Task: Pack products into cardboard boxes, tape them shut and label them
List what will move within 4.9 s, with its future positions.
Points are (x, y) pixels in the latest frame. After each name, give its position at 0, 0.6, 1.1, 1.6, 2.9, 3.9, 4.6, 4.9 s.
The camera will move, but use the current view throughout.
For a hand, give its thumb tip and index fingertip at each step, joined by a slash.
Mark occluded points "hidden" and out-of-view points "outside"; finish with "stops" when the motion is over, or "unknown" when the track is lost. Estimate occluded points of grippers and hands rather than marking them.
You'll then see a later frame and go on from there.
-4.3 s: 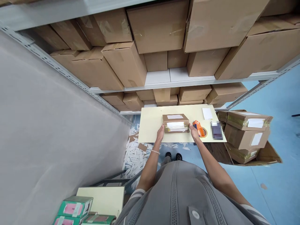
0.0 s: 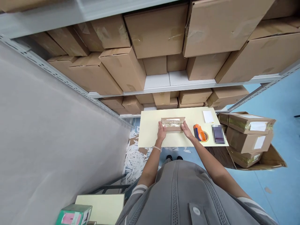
white adhesive label: (208, 116) (208, 116) (208, 116) (208, 116) (209, 114) (225, 107) (228, 108) (233, 104)
left hand: (165, 126)/(160, 121) (164, 126)/(160, 122) (180, 122)/(177, 115) (206, 122)/(203, 114) (204, 114)/(200, 109) (215, 113)/(216, 110) (212, 113)/(215, 114) (211, 113)/(214, 114)
right hand: (182, 124)/(184, 120) (184, 126)/(185, 121) (217, 135)/(221, 131) (221, 128)/(223, 123) (210, 115)/(209, 117) (229, 104)/(227, 107) (237, 101)/(235, 104) (245, 97)/(242, 101)

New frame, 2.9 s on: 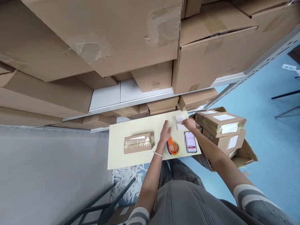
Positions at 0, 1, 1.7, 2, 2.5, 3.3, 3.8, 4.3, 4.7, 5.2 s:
white adhesive label: (181, 121) (191, 118) (195, 118) (199, 114) (188, 119) (155, 126) (136, 136) (130, 145) (126, 150) (143, 142)
left hand: (171, 127)/(168, 120) (183, 124)/(184, 120) (180, 125)/(183, 125) (179, 124)/(182, 125) (179, 116)/(186, 122) (157, 128)/(159, 127) (136, 136)/(140, 135) (127, 146)/(130, 145) (122, 151)/(126, 149) (139, 145)/(144, 144)
right hand: (181, 123)/(181, 125) (192, 118)/(191, 119) (202, 112)/(202, 113) (208, 107)/(208, 109) (191, 118)/(190, 118) (160, 139)/(158, 136) (143, 148)/(140, 145) (166, 148)/(166, 142) (182, 146)/(186, 140) (159, 148)/(161, 141)

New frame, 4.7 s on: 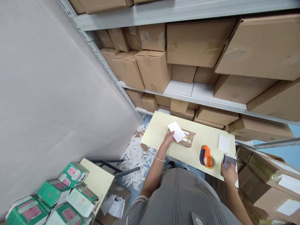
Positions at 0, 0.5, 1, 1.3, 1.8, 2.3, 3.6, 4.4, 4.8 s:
white adhesive label: (177, 132) (200, 133) (208, 135) (214, 136) (208, 138) (207, 139) (211, 140) (194, 124) (183, 130)
translucent label backing sheet: hidden hidden hidden hidden hidden hidden hidden (218, 132) (214, 143)
left hand: (176, 130)/(177, 132) (200, 132)/(199, 135) (208, 132)/(203, 134) (211, 133)/(206, 135) (209, 135)/(203, 134) (206, 136)/(203, 130) (209, 133)/(207, 137) (183, 120)/(182, 124) (168, 123)/(169, 127)
right hand: (223, 163)/(227, 161) (214, 146)/(213, 142) (216, 136)/(212, 137) (221, 137)/(217, 137) (234, 135)/(228, 135) (234, 142)/(225, 144) (218, 139)/(215, 140) (234, 141)/(232, 142) (236, 150)/(234, 151)

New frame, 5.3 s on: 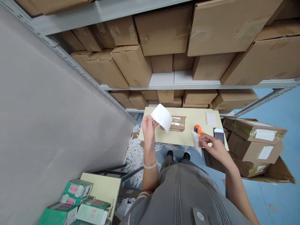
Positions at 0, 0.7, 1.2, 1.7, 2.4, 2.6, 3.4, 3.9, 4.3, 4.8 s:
white adhesive label: (162, 117) (166, 117) (169, 116) (174, 115) (171, 111) (173, 113) (178, 112) (173, 114) (173, 120) (173, 120)
translucent label backing sheet: (197, 142) (182, 149) (183, 149) hidden hidden hidden hidden hidden hidden hidden
left hand: (150, 115)/(152, 119) (157, 114)/(158, 119) (160, 112)/(161, 117) (163, 111)/(164, 115) (157, 107)/(166, 106) (158, 108)/(167, 107) (169, 117)/(165, 110) (164, 113)/(162, 112) (165, 119)/(164, 116) (165, 120)/(165, 117)
right hand: (199, 140)/(199, 142) (182, 146)/(184, 148) (182, 141)/(187, 139) (180, 129)/(181, 121) (180, 124)/(179, 113) (185, 120)/(180, 114) (186, 113)/(187, 114) (179, 112)/(182, 114) (179, 119)/(181, 120) (180, 119)/(181, 121)

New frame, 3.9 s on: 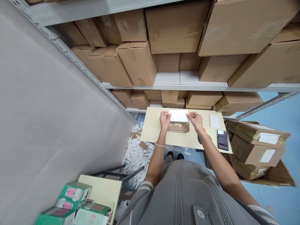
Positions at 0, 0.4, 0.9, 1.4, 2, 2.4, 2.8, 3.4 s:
white adhesive label: (179, 116) (178, 121) stops
left hand: (170, 114)/(168, 113) (170, 120)/(168, 117) (170, 121)/(169, 118) (170, 120)/(170, 118) (169, 119)/(167, 114) (177, 127)/(177, 119) (177, 126)/(177, 119) (175, 124)/(172, 118)
right hand: (186, 114)/(188, 116) (184, 121)/(185, 122) (184, 121)/(185, 122) (184, 121)/(185, 121) (188, 119)/(190, 118) (177, 126)/(178, 119) (177, 126)/(178, 119) (180, 126)/(182, 119)

